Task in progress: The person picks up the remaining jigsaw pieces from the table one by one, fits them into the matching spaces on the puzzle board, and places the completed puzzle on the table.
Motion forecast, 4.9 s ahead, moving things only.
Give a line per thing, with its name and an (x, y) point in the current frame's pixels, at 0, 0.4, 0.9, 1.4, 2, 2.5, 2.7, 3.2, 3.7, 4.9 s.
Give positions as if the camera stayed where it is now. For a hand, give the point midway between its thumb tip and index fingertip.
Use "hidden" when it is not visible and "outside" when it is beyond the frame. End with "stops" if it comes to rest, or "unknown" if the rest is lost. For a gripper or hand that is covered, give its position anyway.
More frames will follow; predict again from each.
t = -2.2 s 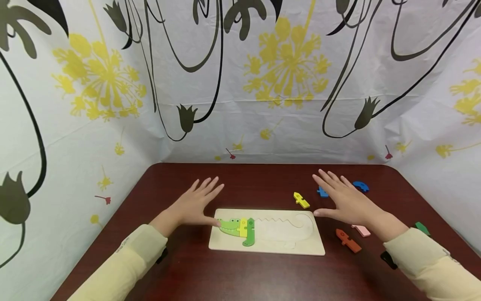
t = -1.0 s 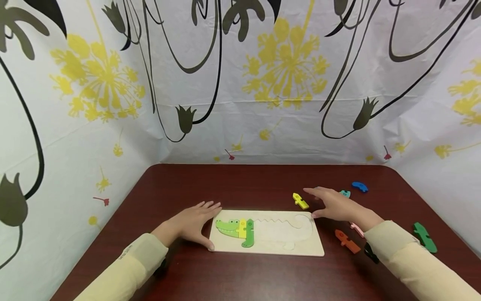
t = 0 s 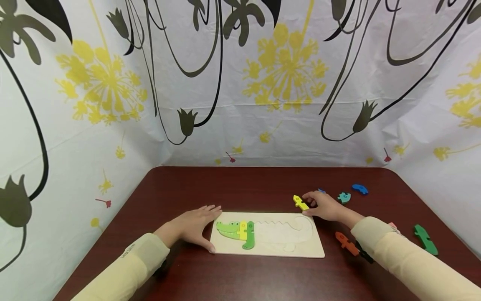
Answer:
yellow jigsaw piece: (301, 202) (301, 202) (300, 202) (300, 201) (301, 201) (301, 194) (300, 194) (295, 198) (289, 205) (267, 226)
right hand: (307, 205) (306, 204) (306, 205) (307, 206) (308, 205) (307, 199) (306, 198) (301, 203) (295, 211) (271, 233)

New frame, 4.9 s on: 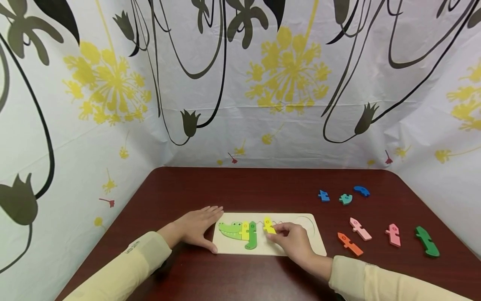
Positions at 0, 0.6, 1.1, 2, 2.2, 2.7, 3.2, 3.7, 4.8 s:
yellow jigsaw piece: (269, 226) (263, 228) stops
right hand: (273, 234) (268, 236) (266, 236) (263, 238) (263, 238) (266, 233) (278, 231) (293, 225) (327, 217)

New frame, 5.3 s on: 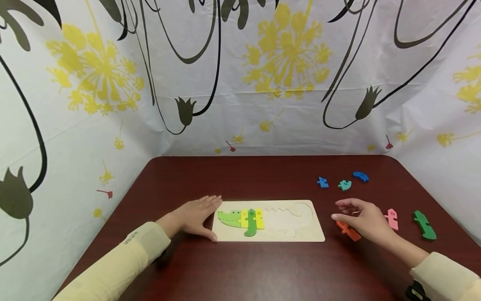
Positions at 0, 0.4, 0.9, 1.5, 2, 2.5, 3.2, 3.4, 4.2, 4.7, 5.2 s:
orange jigsaw piece: (349, 231) (349, 231) (349, 231) (349, 231) (348, 230) (348, 230) (350, 229) (350, 227) (334, 217) (321, 215) (306, 214)
right hand: (338, 209) (350, 219) (357, 231) (357, 235) (355, 235) (354, 236) (355, 235) (356, 234) (340, 222) (326, 220) (310, 219)

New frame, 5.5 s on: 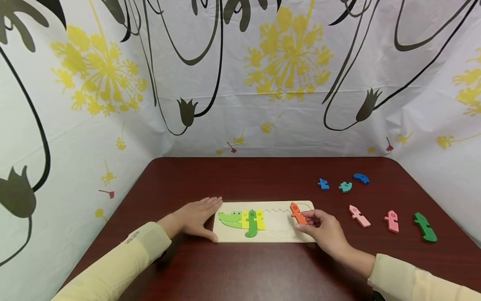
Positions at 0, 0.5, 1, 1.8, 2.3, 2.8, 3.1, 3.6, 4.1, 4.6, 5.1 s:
orange jigsaw piece: (298, 215) (289, 215) (276, 218) (269, 218) stops
right hand: (302, 221) (291, 221) (280, 225) (272, 225) stops

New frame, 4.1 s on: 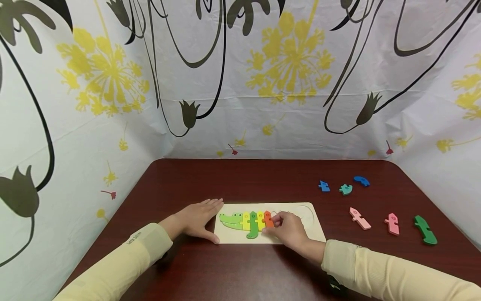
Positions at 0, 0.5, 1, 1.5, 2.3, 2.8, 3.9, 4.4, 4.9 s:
right hand: (272, 228) (272, 229) (272, 229) (276, 224) (294, 213) (311, 207) (359, 205) (371, 214) (370, 223)

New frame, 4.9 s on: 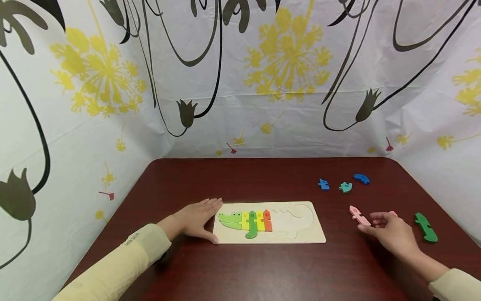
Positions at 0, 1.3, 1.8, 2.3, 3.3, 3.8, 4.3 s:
long light pink jigsaw piece: (359, 217) (360, 217) (359, 217) (360, 217) (359, 212) (354, 211) (343, 210)
right hand: (370, 222) (367, 222) (366, 222) (366, 222) (363, 218) (357, 217) (346, 216)

